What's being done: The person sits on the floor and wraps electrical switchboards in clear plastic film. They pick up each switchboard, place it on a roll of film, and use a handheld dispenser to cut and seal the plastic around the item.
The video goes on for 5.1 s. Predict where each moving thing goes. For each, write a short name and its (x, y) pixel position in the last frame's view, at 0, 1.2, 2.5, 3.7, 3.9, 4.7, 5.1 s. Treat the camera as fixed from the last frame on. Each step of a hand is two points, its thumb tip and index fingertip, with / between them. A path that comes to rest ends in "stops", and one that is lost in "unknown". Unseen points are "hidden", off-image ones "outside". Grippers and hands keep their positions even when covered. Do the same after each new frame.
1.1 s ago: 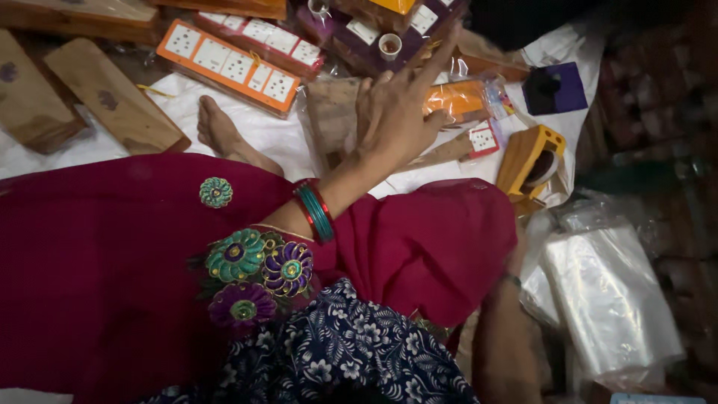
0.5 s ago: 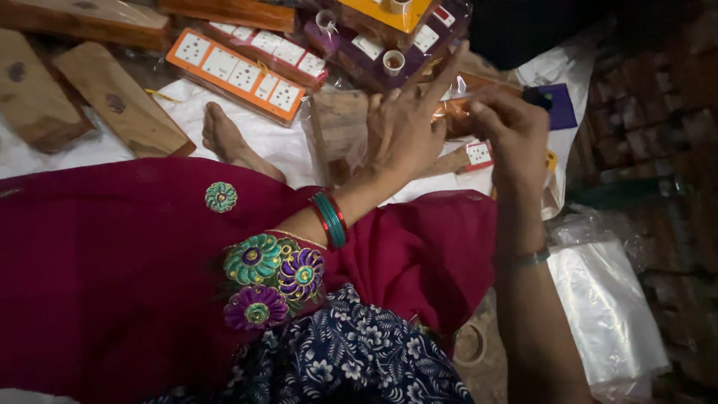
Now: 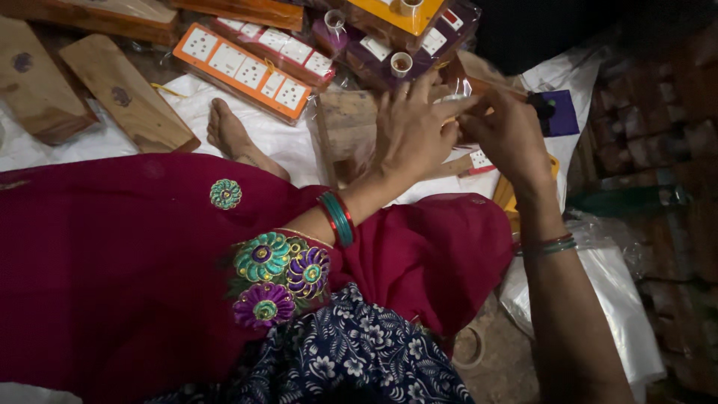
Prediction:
orange and maroon switchboard in clear plastic: (440, 121) (417, 124) (401, 142) (428, 142) (421, 134) (405, 136) (401, 133)
left hand: (450, 129)/(467, 99) (421, 79)/(386, 18) (365, 74)/(367, 69) (392, 149)/(393, 88) (390, 152)/(406, 56) (392, 146)/(367, 69) (385, 157)/(368, 91)
right hand: (462, 117)/(469, 110) (436, 140)/(467, 95) (386, 88)/(379, 70) (499, 82)/(489, 68) (587, 159)/(579, 153) (544, 221)/(541, 223) (525, 226)/(518, 226)

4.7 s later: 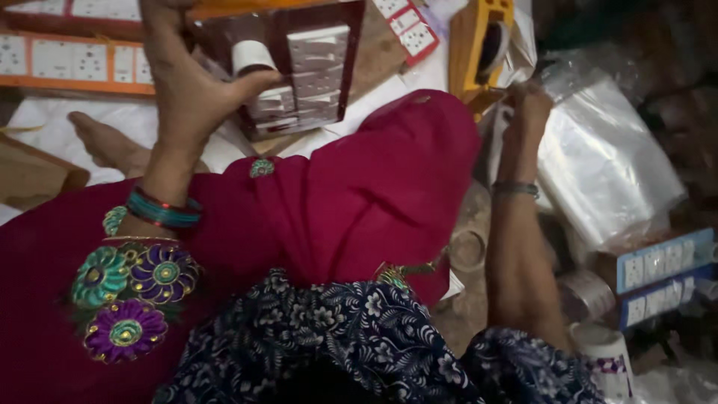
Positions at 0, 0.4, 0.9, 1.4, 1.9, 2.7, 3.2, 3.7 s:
orange and maroon switchboard in clear plastic: (286, 62) (276, 61) (304, 51) (287, 45) (321, 31) (319, 38) (287, 40) (293, 31)
left hand: (278, 82)/outside (278, 99)/(197, 28) (274, 80)/(241, 35) (252, 40)/outside (263, 28)/outside (270, 97)/(199, 20) outside (218, 67)/(217, 86)
right hand: (513, 82)/(511, 86) (493, 97)/(487, 101) (515, 48)/(516, 56) outside (284, 10)/outside (409, 74)/(405, 71) (377, 93)/(378, 84) (371, 89)/(370, 87)

